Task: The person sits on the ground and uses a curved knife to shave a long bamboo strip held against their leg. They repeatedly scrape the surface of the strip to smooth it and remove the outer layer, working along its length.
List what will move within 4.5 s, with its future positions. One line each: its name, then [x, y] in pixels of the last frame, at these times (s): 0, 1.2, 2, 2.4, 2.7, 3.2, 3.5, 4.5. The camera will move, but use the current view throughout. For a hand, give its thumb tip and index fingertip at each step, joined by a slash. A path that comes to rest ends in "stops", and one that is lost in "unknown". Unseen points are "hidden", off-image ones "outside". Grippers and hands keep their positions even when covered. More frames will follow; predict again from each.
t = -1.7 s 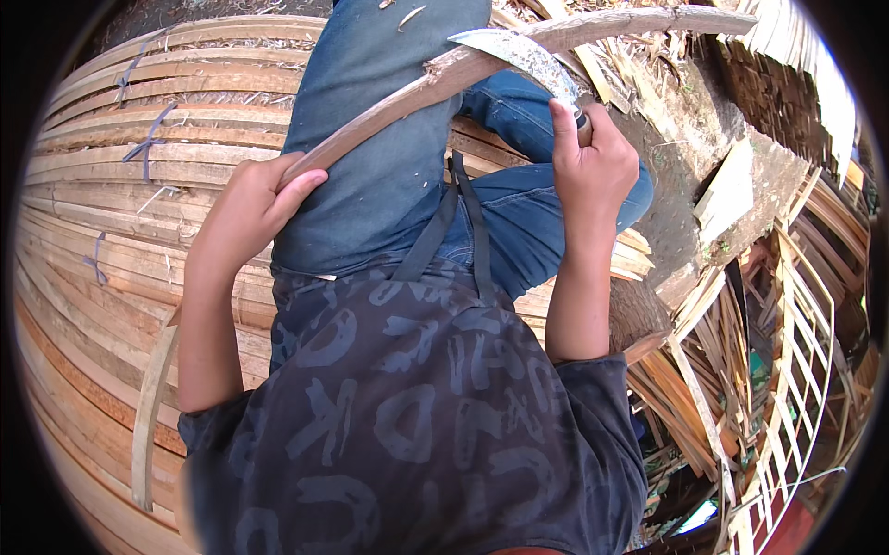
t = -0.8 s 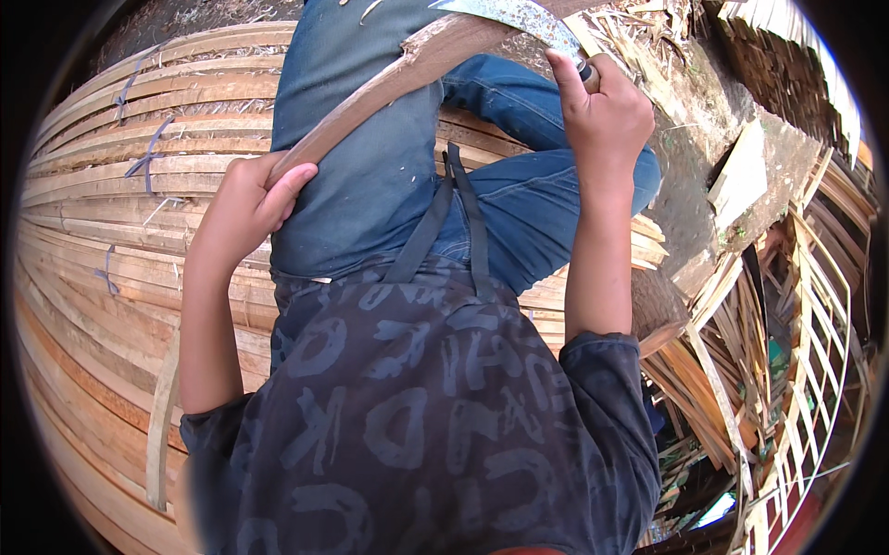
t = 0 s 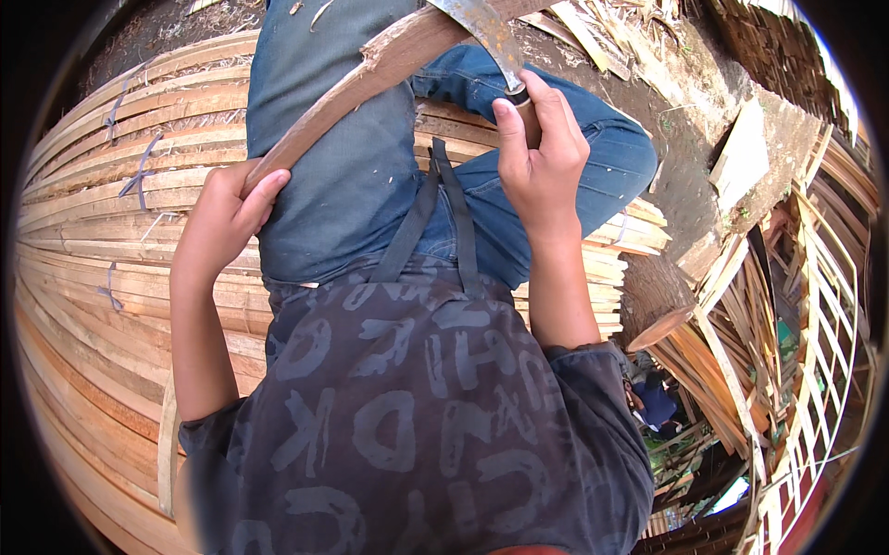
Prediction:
long bamboo strip: [378, 71] [397, 73] [385, 73] [385, 73] [387, 70] [407, 64] [399, 60] [416, 55]
curved knife: [500, 50] [603, 40] [527, 54] [556, 50] [565, 42] [589, 40] [682, 50] [589, 22]
left hand: [282, 171]/[266, 204] [286, 169]/[263, 203] [286, 174]/[258, 192] [280, 175]/[259, 186] [286, 173]/[263, 183] [289, 165]/[261, 188] [287, 166]/[264, 184] [296, 159]/[264, 193]
right hand: [503, 101]/[527, 74] [588, 91]/[610, 84] [535, 119]/[562, 97] [562, 107]/[585, 89] [573, 98]/[595, 80] [599, 87]/[620, 74] [660, 98]/[672, 102] [604, 68]/[623, 60]

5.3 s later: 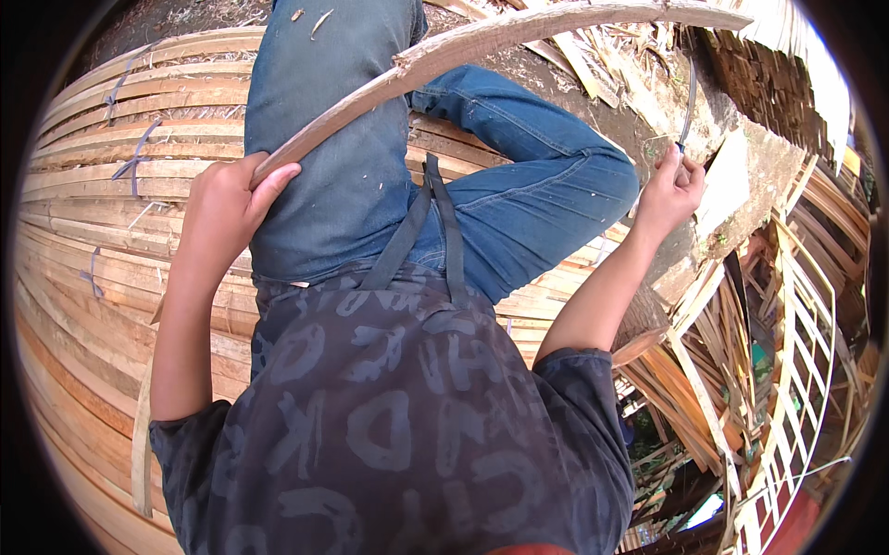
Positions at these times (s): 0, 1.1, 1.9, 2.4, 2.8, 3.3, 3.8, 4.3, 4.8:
long bamboo strip: [403, 75] [397, 80] [406, 92] [405, 93] [394, 84] [396, 85] [400, 76] [409, 72] [408, 73]
curved knife: [690, 108] [443, 121] [573, 85] [673, 91] [594, 100] [599, 113] [565, 61] [606, 60] [591, 51]
right hand: [665, 142]/[671, 148] [469, 171]/[492, 152] [573, 126]/[595, 121] [658, 124]/[657, 139] [578, 145]/[574, 151] [582, 154]/[572, 166] [565, 103]/[588, 115] [602, 98]/[612, 123] [580, 89]/[599, 120]

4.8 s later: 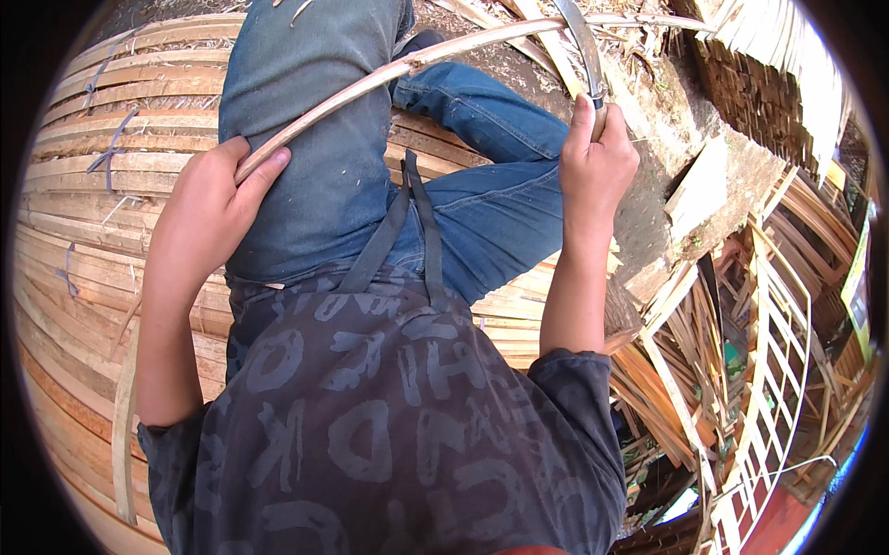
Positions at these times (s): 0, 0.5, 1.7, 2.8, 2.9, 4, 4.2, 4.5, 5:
long bamboo strip: [397, 68] [404, 69] [407, 70] [419, 73] [417, 73] [403, 68] [399, 70] stops
curved knife: [589, 58] [598, 63] [647, 64] [656, 79] [647, 78] [584, 64] [535, 72] [738, 129] [630, 118]
right hand: [574, 96]/[589, 128] [586, 101]/[596, 130] [630, 94]/[641, 121] [646, 109]/[654, 135] [636, 108]/[646, 135] [584, 102]/[610, 110] [550, 122]/[577, 107] [719, 147]/[721, 162] [590, 144]/[591, 148]

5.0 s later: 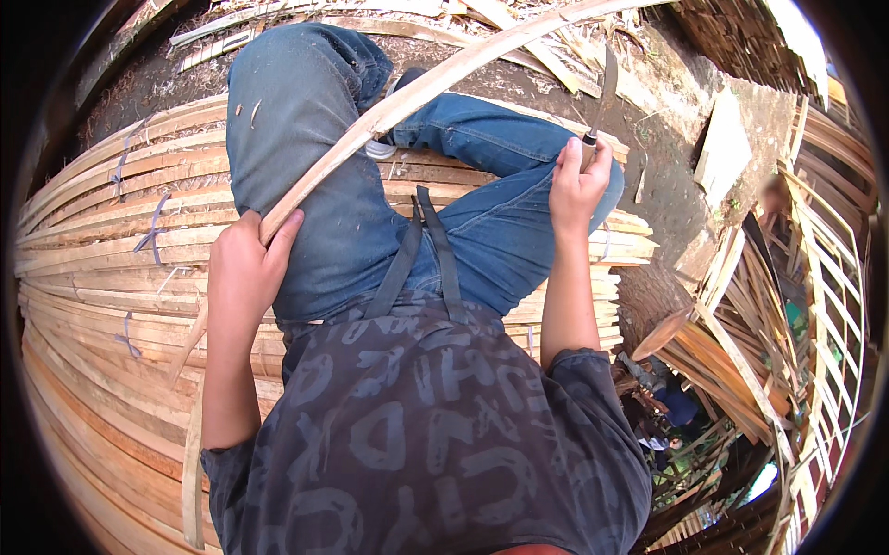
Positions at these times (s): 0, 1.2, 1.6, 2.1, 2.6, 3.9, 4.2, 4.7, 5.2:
long bamboo strip: [375, 121] [386, 137] [378, 140] [377, 133] [375, 131] [368, 124] [366, 126] [379, 134] [358, 119]
curved knife: [606, 100] [595, 91] [462, 130] [507, 110] [587, 95] [544, 81] [499, 104] [600, 48] [535, 68]
right hand: [575, 138]/[578, 140] [606, 136]/[622, 147] [490, 166]/[526, 162] [544, 155]/[554, 120] [604, 149]/[614, 135] [562, 128]/[590, 135] [534, 138]/[567, 138] [613, 78]/[637, 91] [558, 105]/[590, 114]

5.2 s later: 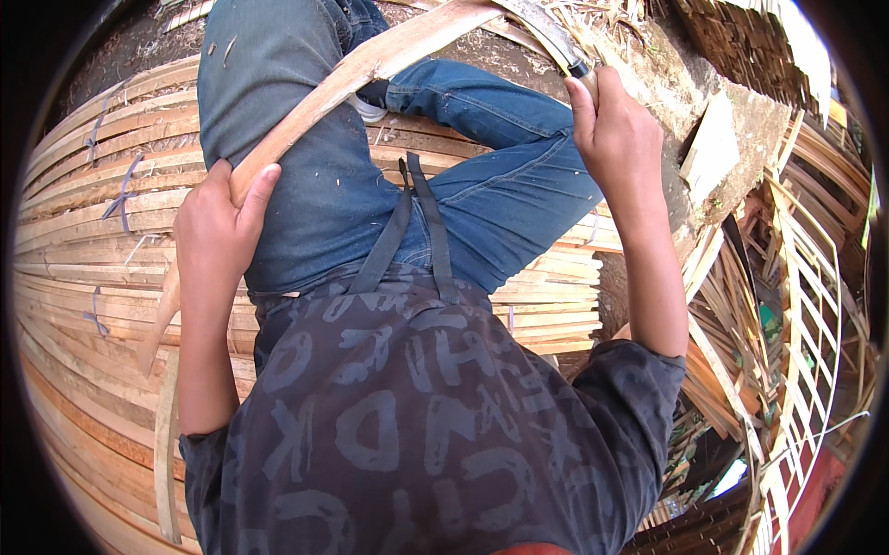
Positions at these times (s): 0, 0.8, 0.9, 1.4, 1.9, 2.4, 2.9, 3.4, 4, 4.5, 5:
long bamboo strip: [358, 69] [381, 75] [377, 72] [347, 55] [349, 77] [331, 91] [334, 90] [338, 81] [331, 87] [331, 84] [318, 87]
curved knife: [556, 39] [582, 37] [551, 40] [689, 68] [552, 91] [486, 68] [545, 61] [580, 46] [630, 87] [584, 50] [768, 152]
left hand: [275, 166]/[231, 204] [282, 163]/[233, 200] [279, 162]/[232, 199] [269, 161]/[231, 199] [265, 171]/[225, 200] [245, 187]/[212, 212] [247, 181]/[210, 208] stops
right hand: [576, 78]/[606, 93] [597, 77]/[624, 95] [572, 84]/[603, 97] [690, 108]/[689, 122] [522, 125]/[497, 133] [496, 122]/[513, 117] [544, 107]/[564, 113] [590, 87]/[608, 99] [619, 130]/[612, 157] [587, 87]/[612, 112] [746, 166]/[731, 175]

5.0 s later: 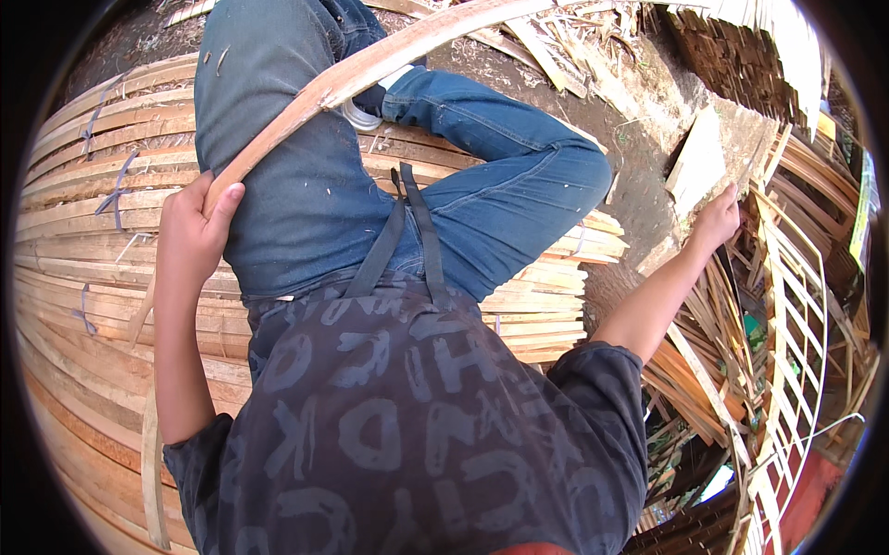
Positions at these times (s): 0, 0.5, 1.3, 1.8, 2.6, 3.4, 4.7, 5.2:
long bamboo strip: [320, 94] [343, 94] [344, 99] [348, 100] [366, 82] [370, 78] [373, 97] [370, 98]
curved knife: [750, 164] [553, 64] [619, 115] [540, 88] [618, 60] [517, 59] [571, 69] [668, 94]
left hand: [242, 180]/[212, 209] [254, 175]/[216, 206] [249, 175]/[209, 208] [249, 170]/[201, 211] [260, 160]/[216, 208] [245, 133]/[211, 198] [258, 164]/[213, 213] [256, 161]/[213, 211]
right hand: [728, 178]/[713, 186] [555, 101]/[578, 124] [610, 154]/[601, 176] [545, 125]/[565, 149] [617, 94]/[629, 119] [529, 101]/[560, 125] [570, 106]/[598, 132] [651, 132]/[646, 157]

